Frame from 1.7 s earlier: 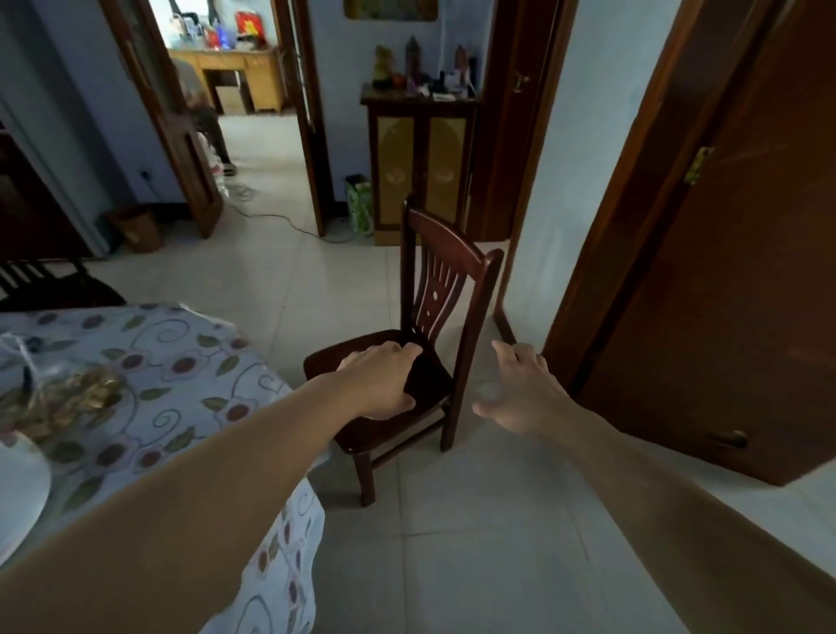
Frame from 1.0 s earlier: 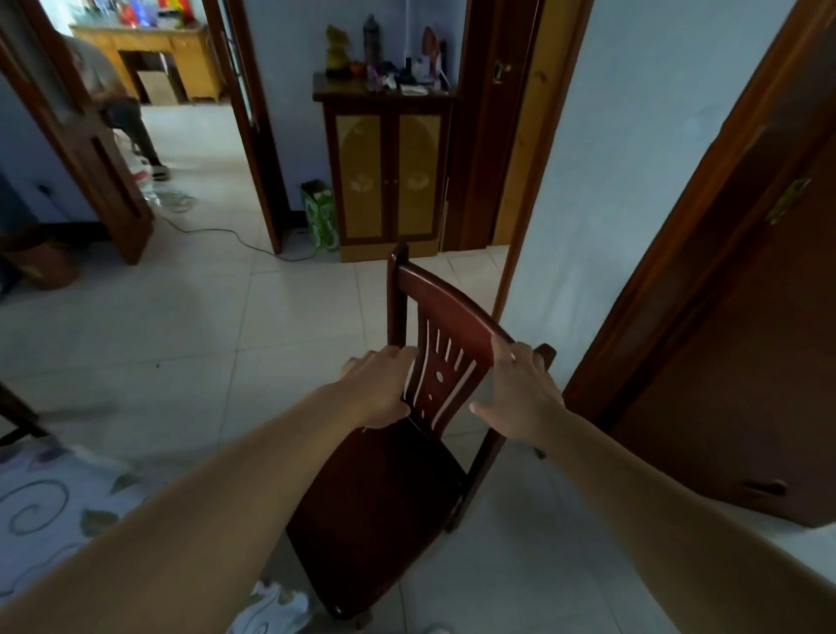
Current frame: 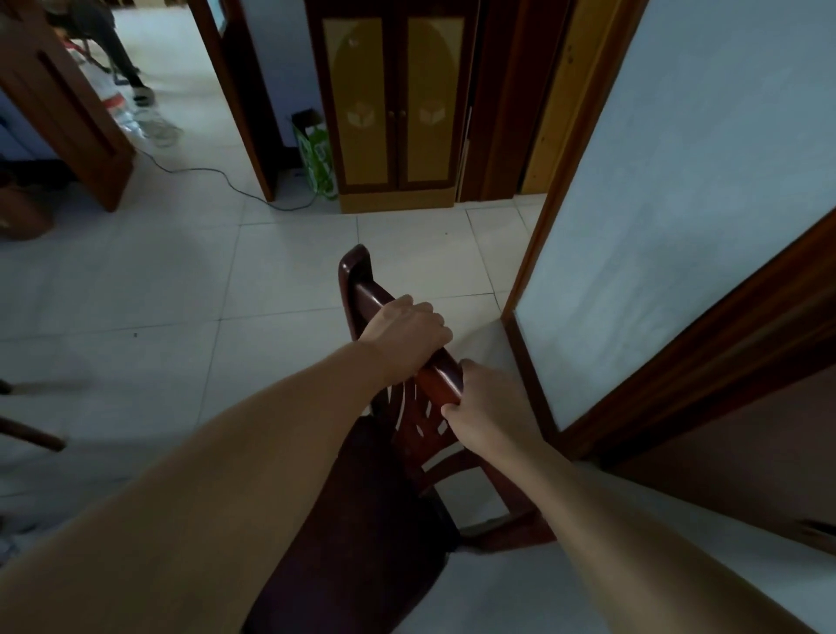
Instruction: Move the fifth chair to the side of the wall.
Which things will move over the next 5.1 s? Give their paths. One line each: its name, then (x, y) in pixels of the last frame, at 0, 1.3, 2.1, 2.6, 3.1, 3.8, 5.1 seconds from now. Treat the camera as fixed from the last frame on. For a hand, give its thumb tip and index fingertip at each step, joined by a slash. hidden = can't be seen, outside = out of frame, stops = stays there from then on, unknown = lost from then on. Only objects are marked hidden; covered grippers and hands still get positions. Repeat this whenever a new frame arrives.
dark red wooden chair: (405, 471) outside hidden hidden hidden hidden hidden
left hand: (426, 344)/(435, 341) outside unknown
right hand: (441, 398)/(449, 377) outside unknown

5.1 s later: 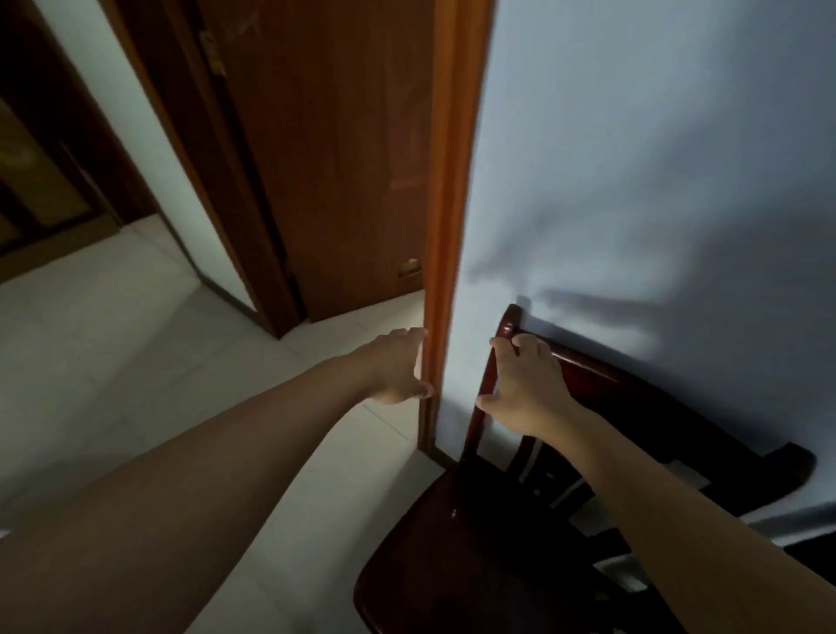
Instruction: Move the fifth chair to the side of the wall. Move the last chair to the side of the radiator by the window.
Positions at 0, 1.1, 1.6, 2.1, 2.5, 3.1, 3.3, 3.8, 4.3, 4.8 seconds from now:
left hand: (435, 390)/(427, 324) outside outside outside outside outside outside outside unknown
right hand: (473, 394)/(492, 336) outside outside outside outside outside outside outside unknown

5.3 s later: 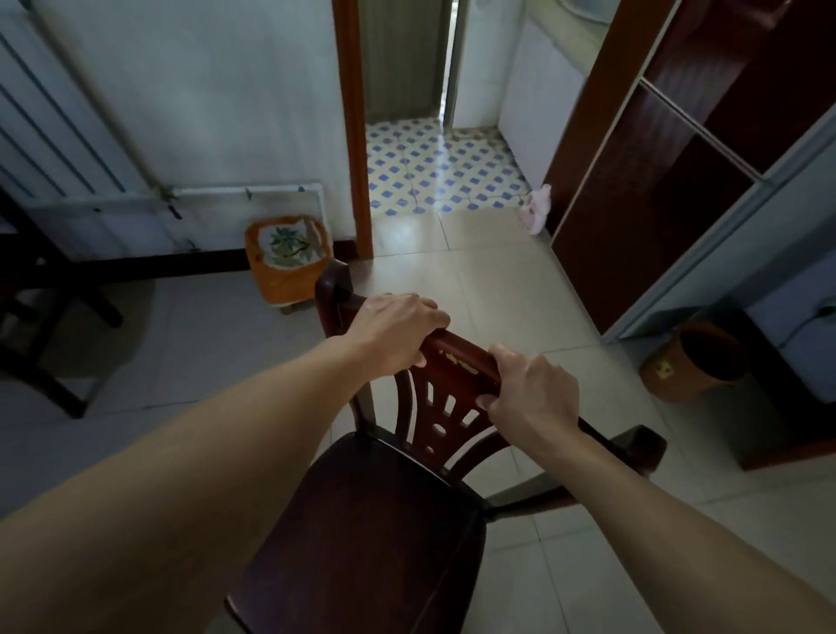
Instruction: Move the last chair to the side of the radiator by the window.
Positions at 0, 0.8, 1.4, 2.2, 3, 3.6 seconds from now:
dark red wooden chair with scuffed top rail: (415, 464) (291, 384) (163, 300) (106, 249) (135, 228) (143, 226)
left hand: (429, 351)/(443, 325) (86, 266)/(100, 229) outside outside outside outside
right hand: (476, 382)/(485, 358) (187, 263)/(167, 226) (19, 116)/outside outside (31, 57)/(32, 45) (40, 53)/(40, 40)

